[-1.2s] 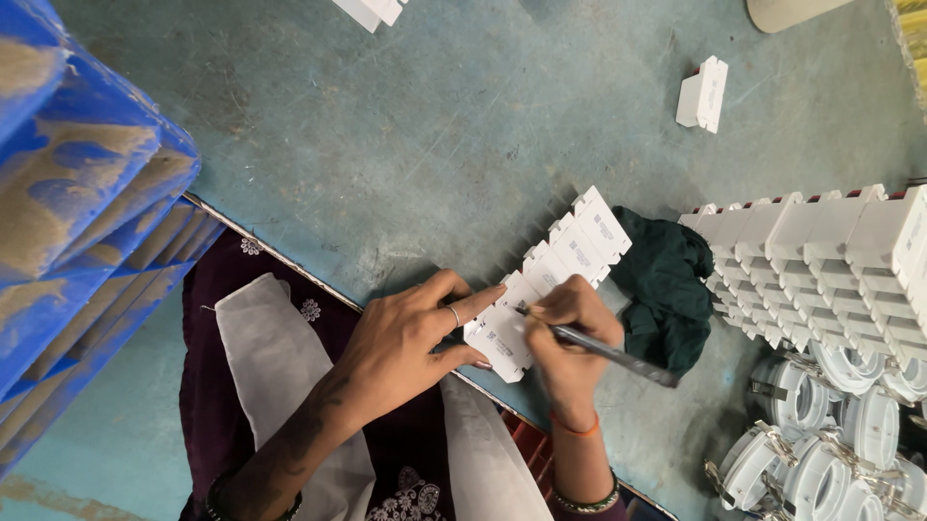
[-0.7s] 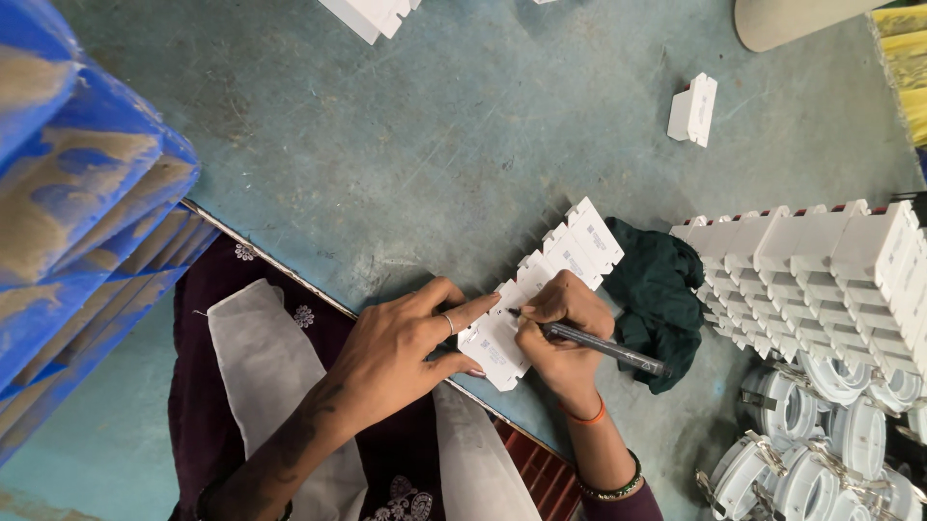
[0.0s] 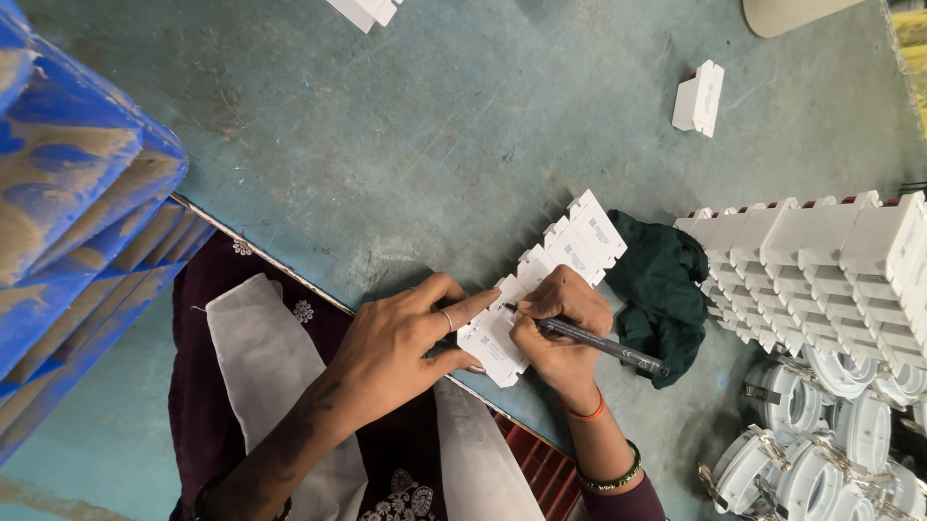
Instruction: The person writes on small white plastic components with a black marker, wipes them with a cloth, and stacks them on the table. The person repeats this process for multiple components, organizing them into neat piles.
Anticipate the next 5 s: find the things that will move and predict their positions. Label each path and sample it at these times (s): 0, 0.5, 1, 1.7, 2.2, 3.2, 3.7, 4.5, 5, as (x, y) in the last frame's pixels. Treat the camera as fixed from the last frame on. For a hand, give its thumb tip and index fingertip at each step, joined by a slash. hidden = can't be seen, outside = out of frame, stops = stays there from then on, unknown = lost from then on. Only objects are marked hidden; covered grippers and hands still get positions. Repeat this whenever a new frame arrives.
black marker pen: (588, 339) (586, 336) (594, 335) (594, 336) (644, 308) (610, 306) stops
left hand: (477, 367)/(497, 293) (477, 368)/(497, 292) (478, 368)/(499, 292) (476, 368)/(497, 291) (486, 313)/(486, 257) (531, 255)/(519, 253) stops
right hand: (524, 312)/(541, 318) (523, 310)/(543, 317) (529, 308)/(545, 316) (529, 308)/(548, 318) (576, 287)/(590, 295) (543, 282)/(562, 285) (548, 282)/(567, 287) (551, 278)/(569, 286) (551, 275)/(568, 281)

